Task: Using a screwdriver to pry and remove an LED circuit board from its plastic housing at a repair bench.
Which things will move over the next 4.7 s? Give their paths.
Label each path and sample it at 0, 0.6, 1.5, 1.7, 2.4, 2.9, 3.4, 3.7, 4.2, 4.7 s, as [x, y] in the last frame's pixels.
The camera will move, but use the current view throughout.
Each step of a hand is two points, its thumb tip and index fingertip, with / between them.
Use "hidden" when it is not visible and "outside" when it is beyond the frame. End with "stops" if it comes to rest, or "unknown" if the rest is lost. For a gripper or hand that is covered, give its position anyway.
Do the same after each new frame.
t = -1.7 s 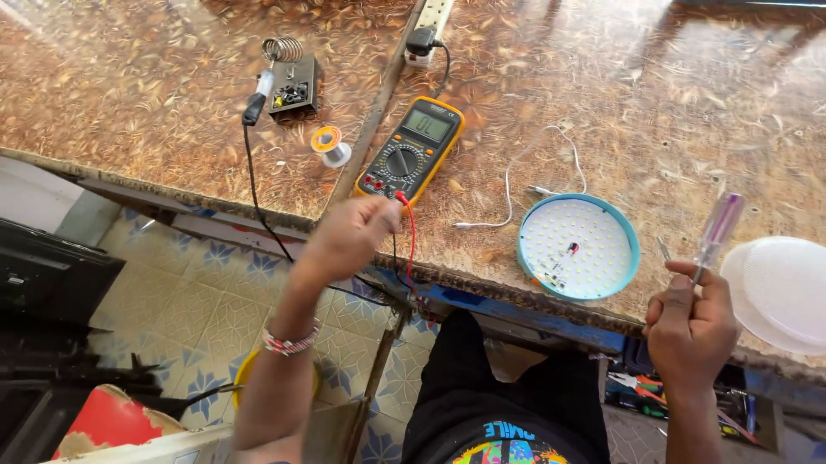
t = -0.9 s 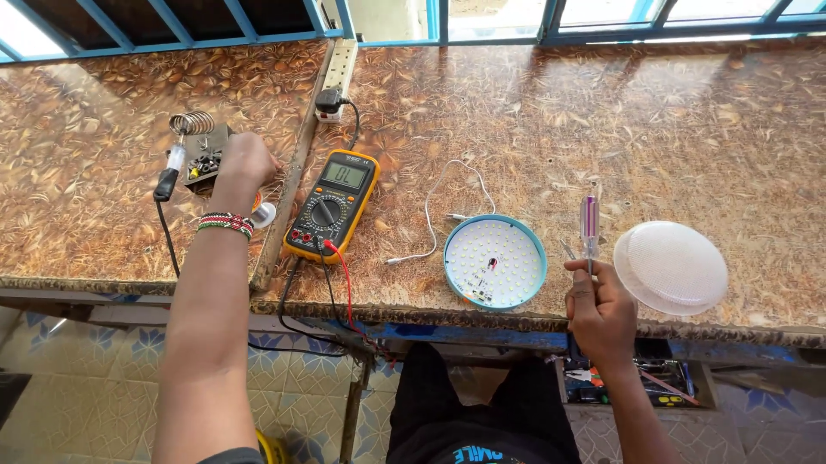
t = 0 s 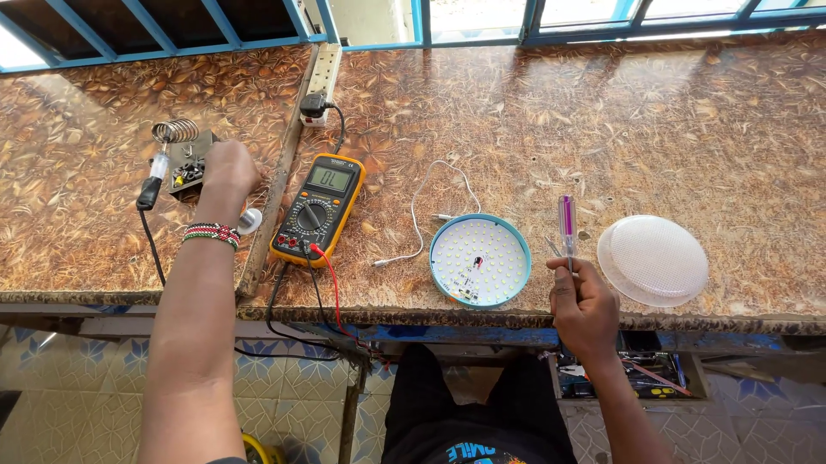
purple-handled screwdriver: [569, 258] [562, 263] [571, 259] [561, 245] [546, 246] [544, 250] [591, 257] [609, 258] [617, 261] [604, 256]
left hand: [250, 179]/[241, 172] [334, 161]/[329, 155] [432, 250]/[433, 243] [430, 254]/[431, 243] [429, 261]/[429, 246] stops
right hand: [568, 270]/[550, 265] [558, 268]/[548, 261] [564, 259]/[546, 238] [553, 250]/[538, 234] [539, 257]/[527, 247] [535, 259]/[526, 251] [586, 243]/[551, 244] [593, 245]/[567, 251] [577, 246]/[569, 241] [560, 239]/[553, 251]

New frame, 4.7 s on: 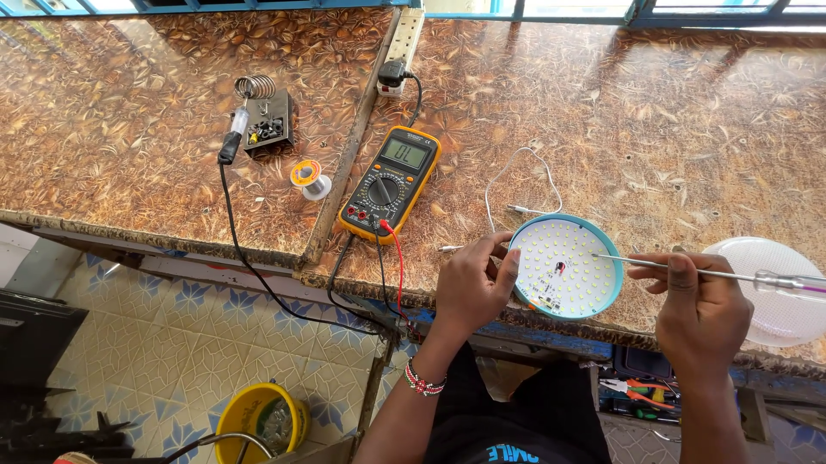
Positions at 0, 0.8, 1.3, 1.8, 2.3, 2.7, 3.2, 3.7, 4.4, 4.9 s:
purple-handled screwdriver: [733, 276] [721, 272] [721, 279] [705, 257] [712, 243] [695, 242] [688, 230] [705, 247] [719, 229] [723, 225]
right hand: [679, 250]/[663, 261] [675, 246]/[657, 253] [664, 251]/[657, 250] [644, 237]/[637, 235] [667, 229]/[653, 233] [651, 228]/[640, 231] [653, 226]/[637, 230] [656, 230]/[644, 233] [667, 221]/[647, 224] [681, 219]/[657, 221]

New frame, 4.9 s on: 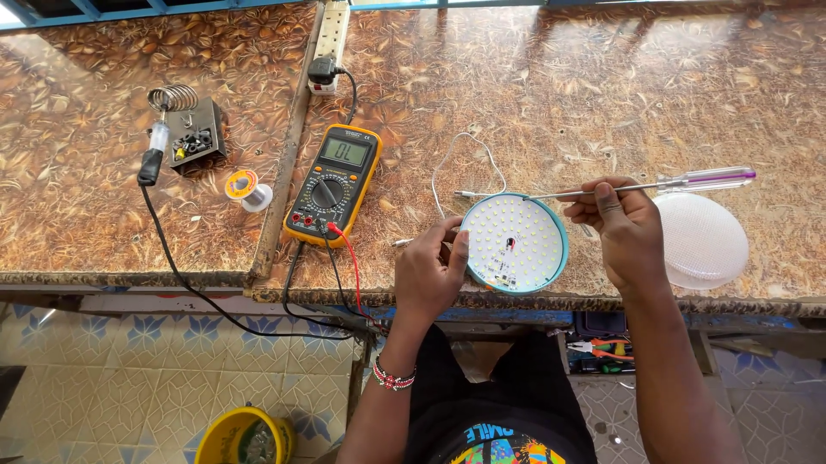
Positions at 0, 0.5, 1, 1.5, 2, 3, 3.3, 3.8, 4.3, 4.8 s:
purple-handled screwdriver: [643, 187] [635, 183] [636, 260] [644, 280] [661, 308] [693, 288] [621, 245] [591, 240] [634, 267] [655, 272]
round blue plastic lamp housing: [514, 244] [515, 243] [514, 240] [523, 241] [531, 249] [525, 246] [527, 248] [530, 250] [544, 260] [567, 292]
round white LED circuit board: [512, 245] [513, 245] [513, 241] [521, 243] [529, 250] [523, 246] [524, 250] [527, 253] [540, 263] [565, 300]
left hand: [465, 234]/[462, 221] [466, 235]/[463, 219] [504, 282]/[467, 203] [514, 296]/[483, 220] [510, 297]/[476, 265] [507, 292]/[476, 267] [511, 298]/[478, 265] [516, 306]/[489, 250] [517, 318]/[482, 225] [541, 385]/[495, 254]
right hand: [607, 186]/[587, 190] [611, 182]/[591, 187] [577, 263]/[562, 259] [585, 278]/[563, 272] [606, 304]/[591, 297] [641, 284]/[620, 289] [601, 259]/[590, 249] [577, 256]/[573, 236] [602, 279]/[606, 244] [620, 293]/[614, 276]

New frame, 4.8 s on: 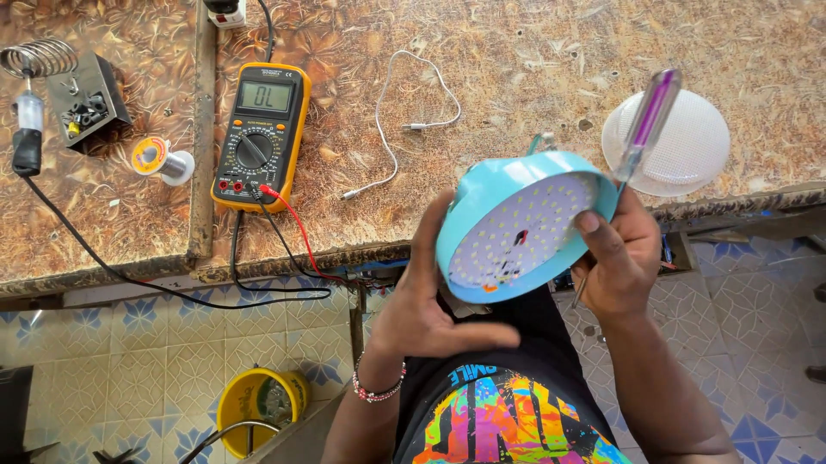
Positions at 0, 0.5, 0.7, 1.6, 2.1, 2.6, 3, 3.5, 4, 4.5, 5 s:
purple-handled screwdriver: [622, 187] [552, 214] [555, 224] [592, 376] [546, 408] [636, 336] [641, 309] [647, 225] [583, 231] [651, 216] [572, 239]
round blue plastic lamp housing: [524, 226] [472, 259] [469, 273] [448, 254] [420, 241] [444, 258] [456, 272] [439, 269] [449, 271] [468, 275] [461, 267]
round white LED circuit board: [523, 235] [470, 262] [467, 278] [452, 253] [422, 241] [451, 256] [465, 271] [445, 268] [451, 270] [472, 278] [469, 271]
left hand: [501, 332]/[438, 195] [373, 252]/[463, 217] [390, 266]/[445, 235] [388, 282]/[422, 231] [361, 278]/[394, 217] [390, 292]/[421, 236] [410, 318]/[442, 256] [366, 281]/[415, 233] [363, 260]/[427, 224] [384, 259]/[449, 229] [379, 270]/[445, 229]
right hand: [584, 217]/[578, 197] [525, 241]/[514, 212] [536, 254]/[524, 215] [539, 370]/[509, 353] [506, 390]/[486, 351] [580, 298]/[559, 285] [578, 272]/[554, 263] [617, 221]/[585, 230] [584, 216]/[565, 238] [625, 219]/[597, 243] [553, 269]/[542, 272]

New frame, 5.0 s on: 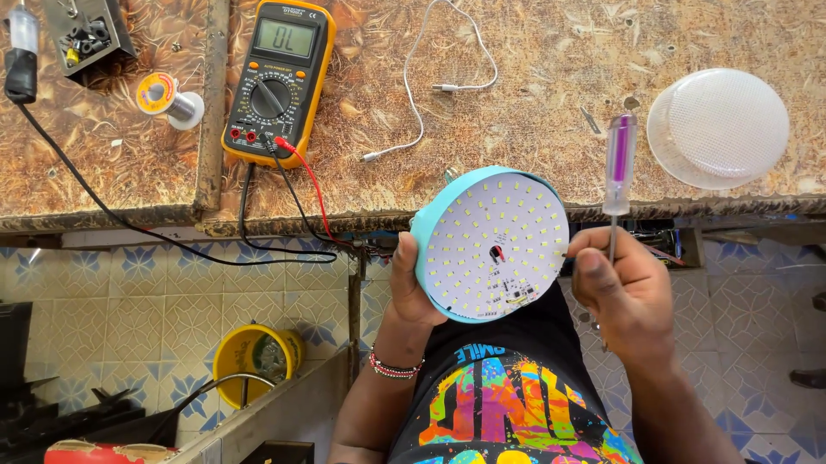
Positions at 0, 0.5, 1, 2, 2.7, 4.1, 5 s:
purple-handled screwdriver: [614, 226] [610, 230] [650, 199] [606, 165] [594, 158] [568, 119] [568, 119]
round blue plastic lamp housing: [489, 244] [502, 226] [510, 195] [507, 158] [504, 158] [509, 153] [508, 152]
round white LED circuit board: [497, 249] [511, 230] [558, 203] [535, 154] [516, 155] [476, 143] [479, 145]
left hand: [402, 239]/[474, 202] [412, 190]/[485, 169] [472, 198]/[486, 170] [472, 179]/[439, 126] [461, 171]/[452, 167] [428, 167]/[411, 134] [430, 161]/[403, 118]
right hand: [591, 256]/[574, 257] [568, 257]/[569, 256] [639, 219]/[613, 212] [612, 156]/[564, 145] [592, 164]/[547, 172] [543, 171]/[539, 138] [539, 168]/[536, 152]

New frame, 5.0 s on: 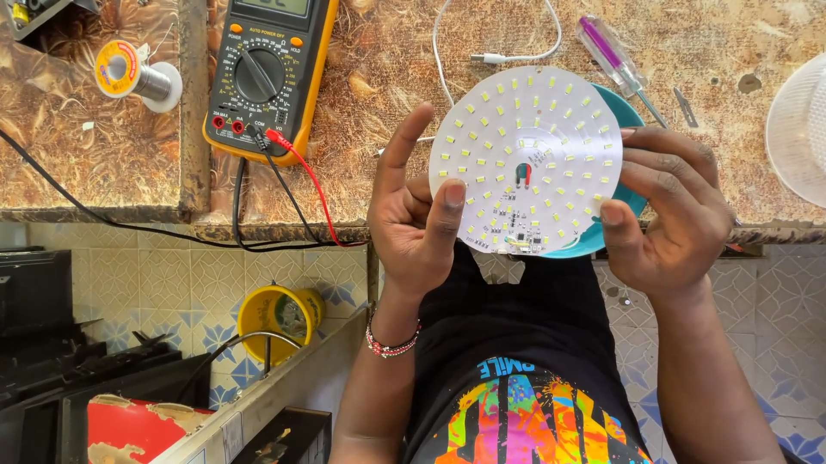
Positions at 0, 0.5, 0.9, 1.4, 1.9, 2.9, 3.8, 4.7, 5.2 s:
round blue plastic lamp housing: [565, 171] [567, 171] [579, 211] [536, 116] stops
round white LED circuit board: [525, 161] [530, 161] [519, 178] [513, 168] [517, 171] [518, 167] stops
left hand: [457, 186]/[423, 117] [467, 192]/[448, 147] [453, 213]/[424, 167] [455, 207]/[424, 155] [460, 215]/[427, 161] [457, 207]/[444, 166] [457, 200]/[452, 176] stops
right hand: [610, 203]/[603, 169] [608, 207]/[616, 165] [612, 299]/[590, 299] [556, 266]/[530, 265] [526, 264]/[515, 274] [525, 268]/[514, 266] [527, 270]/[520, 274] stops

